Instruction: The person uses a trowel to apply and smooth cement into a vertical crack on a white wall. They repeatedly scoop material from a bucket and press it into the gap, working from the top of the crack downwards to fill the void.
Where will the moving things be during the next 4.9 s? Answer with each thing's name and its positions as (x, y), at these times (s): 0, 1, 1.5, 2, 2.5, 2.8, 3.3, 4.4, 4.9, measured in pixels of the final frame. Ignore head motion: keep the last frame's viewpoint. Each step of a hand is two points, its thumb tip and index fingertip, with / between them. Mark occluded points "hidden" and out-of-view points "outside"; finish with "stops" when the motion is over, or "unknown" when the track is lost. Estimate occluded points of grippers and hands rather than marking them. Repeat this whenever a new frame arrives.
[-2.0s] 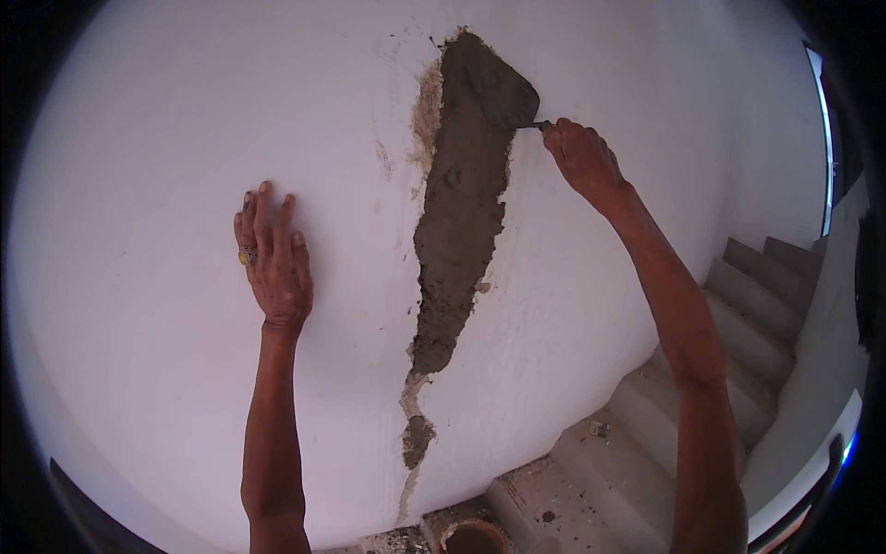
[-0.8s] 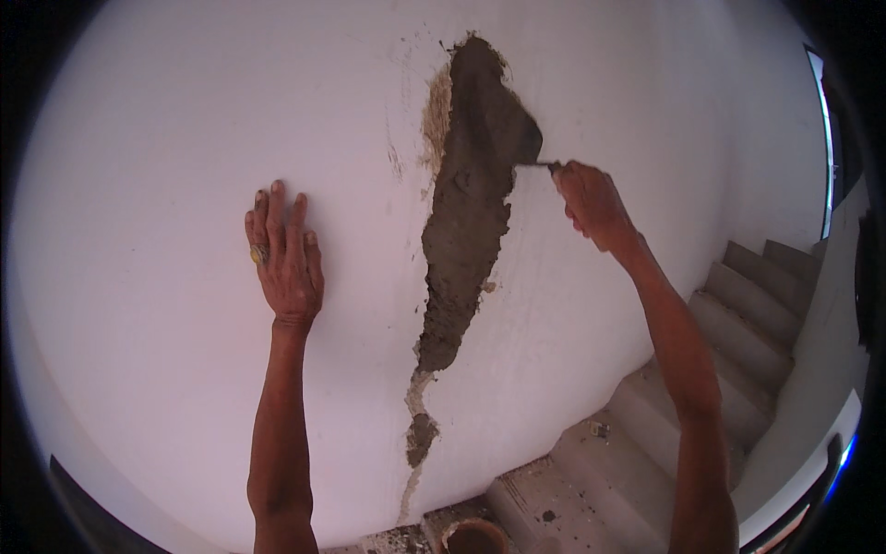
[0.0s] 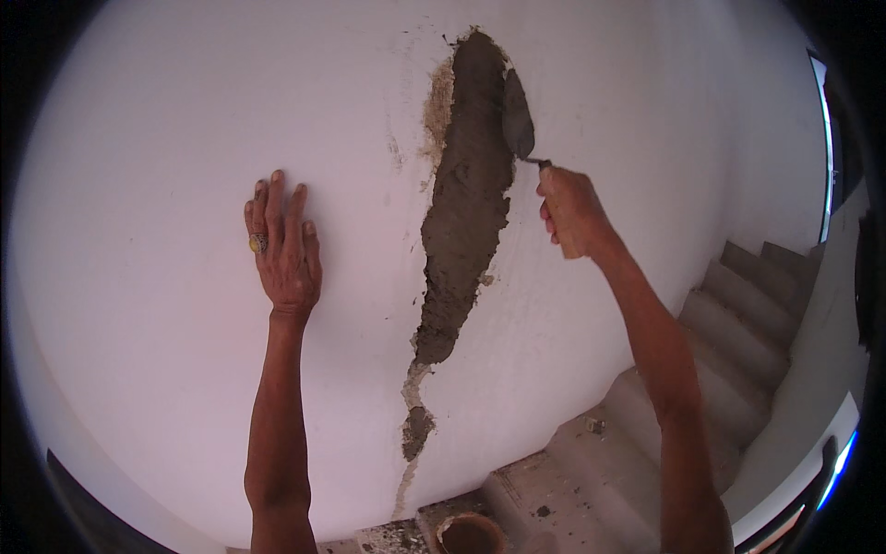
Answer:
pointed metal trowel with wooden handle: (521, 132) (478, 213) (509, 134) (517, 94) (518, 75) (507, 114) (527, 100) (531, 55) (540, 57)
right hand: (543, 169)/(543, 198) (496, 253)/(504, 264) (553, 169)/(567, 169) (560, 120)/(573, 122) (560, 104)/(569, 114) (544, 142)/(554, 146) (567, 137)/(573, 160) (568, 87)/(577, 103) (576, 94)/(588, 100)

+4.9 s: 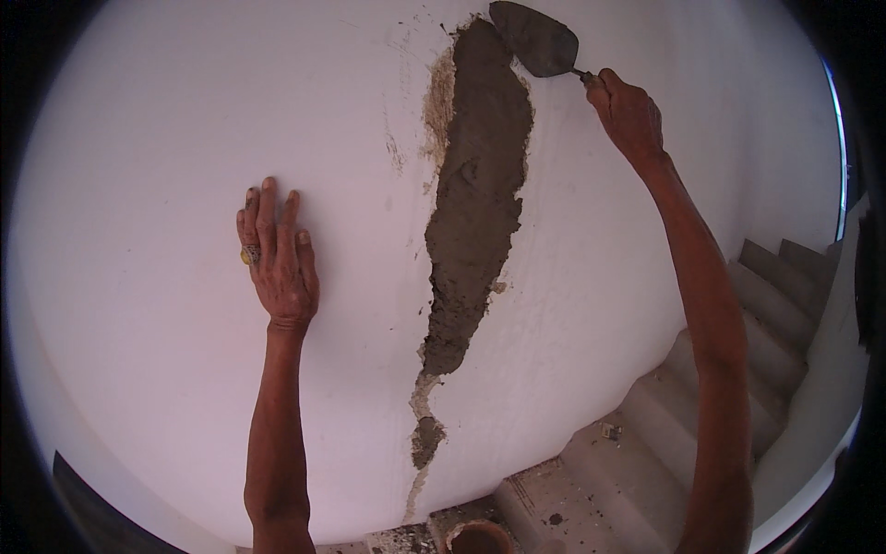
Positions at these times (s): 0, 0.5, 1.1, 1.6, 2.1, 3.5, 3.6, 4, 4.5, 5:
pointed metal trowel with wooden handle: (548, 47) (554, 50) (552, 60) (552, 62) (562, 45) (529, 53) (520, 64) (520, 90) (526, 119) (517, 78)
right hand: (589, 86)/(602, 92) (599, 81)/(614, 85) (598, 89)/(611, 95) (599, 95)/(610, 101) (602, 85)/(612, 96) (575, 85)/(584, 105) (566, 91)/(577, 107) (576, 117)/(595, 138) (570, 151)/(581, 159) (554, 107)/(570, 118)

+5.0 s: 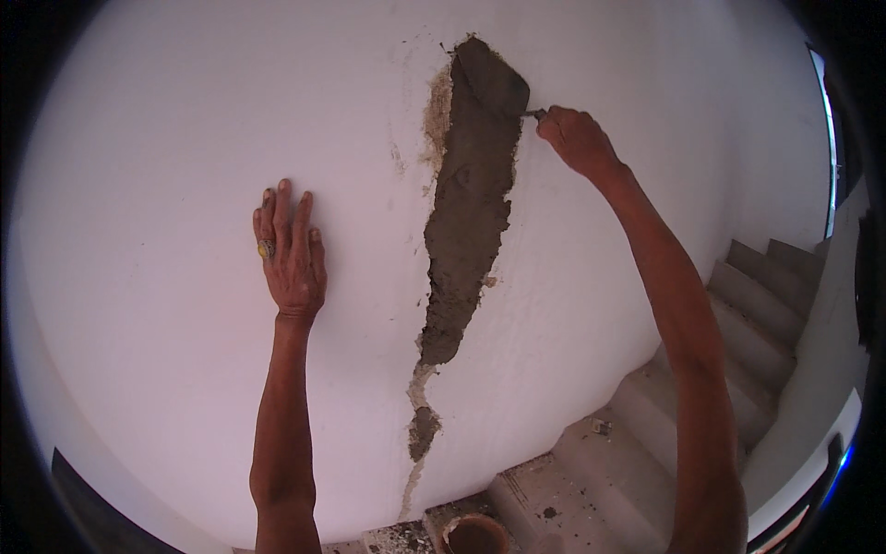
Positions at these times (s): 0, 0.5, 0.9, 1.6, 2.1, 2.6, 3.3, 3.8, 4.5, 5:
pointed metal trowel with wooden handle: (505, 91) (508, 131) (509, 133) (503, 169) (503, 145) (489, 210) (490, 206) (473, 254) (536, 222) (522, 228)
right hand: (538, 118)/(553, 127) (545, 169)/(556, 180) (543, 166)/(555, 168) (542, 199)/(554, 202) (536, 179)/(547, 185) (515, 253)/(528, 252) (518, 245)/(524, 255) (496, 302)/(509, 301) (542, 276)/(544, 286) (542, 283)/(549, 283)

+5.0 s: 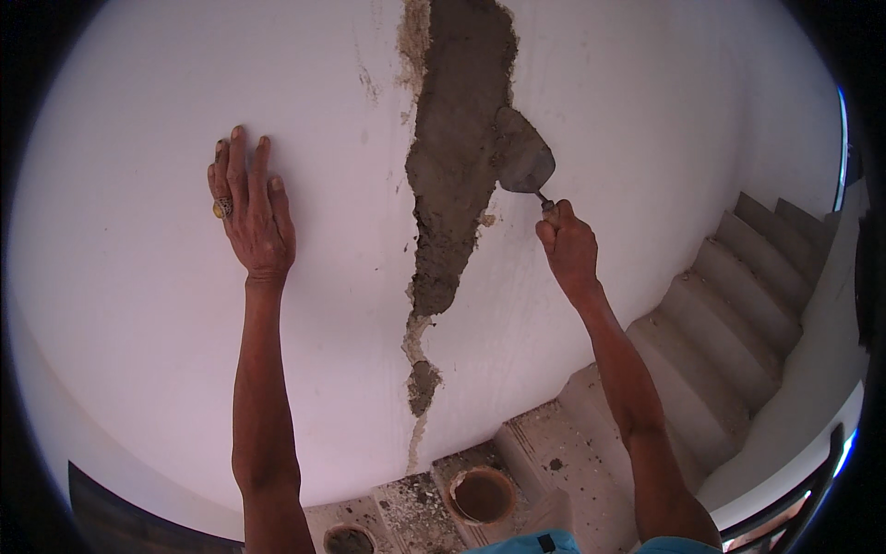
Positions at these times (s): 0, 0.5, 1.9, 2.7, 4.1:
pointed metal trowel with wooden handle: (525, 162) (482, 327) (504, 338) (485, 195) (469, 259)
right hand: (548, 223)/(556, 223) (516, 370)/(519, 379) (534, 397)/(522, 374) (539, 245)/(544, 230) (498, 318)/(514, 301)

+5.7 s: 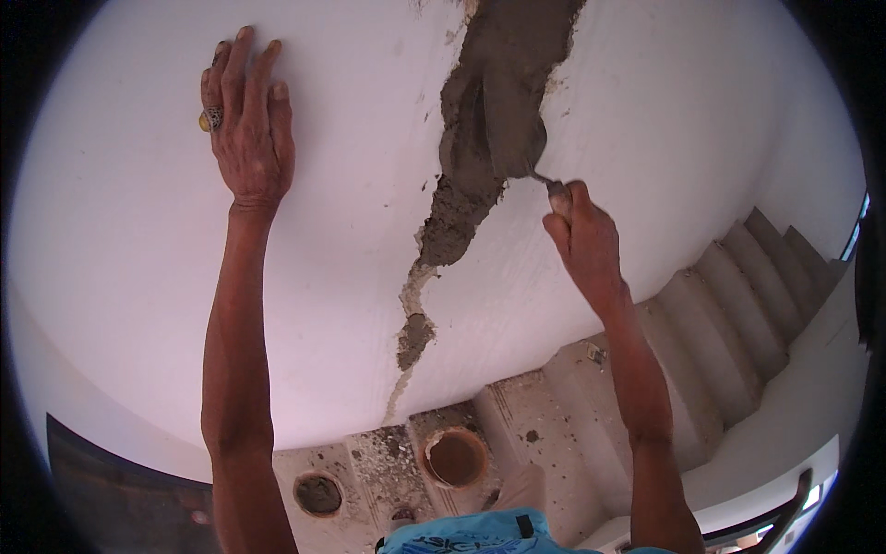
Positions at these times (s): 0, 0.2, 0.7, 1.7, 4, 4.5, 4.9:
pointed metal trowel with wooden handle: (516, 141) (504, 124) (501, 155) (481, 195) (402, 439) (484, 259) (518, 193)
right hand: (551, 216)/(567, 199) (552, 187)/(565, 172) (562, 203)/(573, 188) (544, 226)/(558, 215) (436, 476)/(429, 468) (477, 330)/(478, 314) (514, 273)/(518, 259)

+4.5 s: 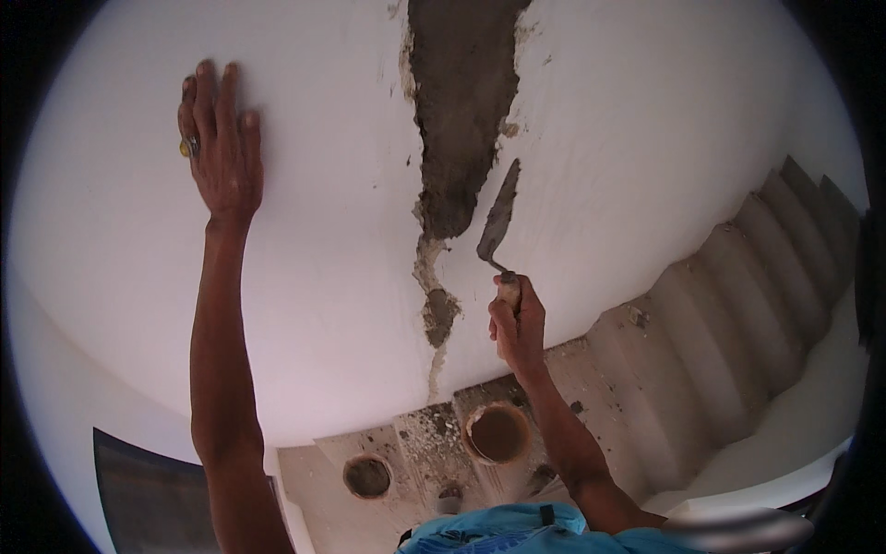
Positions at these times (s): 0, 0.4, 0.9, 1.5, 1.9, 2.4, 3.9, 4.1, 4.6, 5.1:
pointed metal trowel with wooden handle: (496, 229) (519, 156) (509, 135) (515, 145) (523, 156) (528, 144) outside outside outside outside
left hand: (253, 109)/(235, 63) (255, 132)/(237, 76) (251, 138)/(236, 79) (251, 133)/(236, 77) (250, 136)/(234, 81) (250, 134)/(235, 81) (254, 134)/(238, 79) stops
right hand: (495, 304)/(496, 287) (525, 240)/(529, 225) (524, 216)/(534, 213) (539, 219)/(550, 210) (549, 233)/(558, 225) (556, 221)/(567, 215) (562, 46)/(579, 34) (552, 67)/(569, 53) (571, 7)/outside (606, 7)/outside

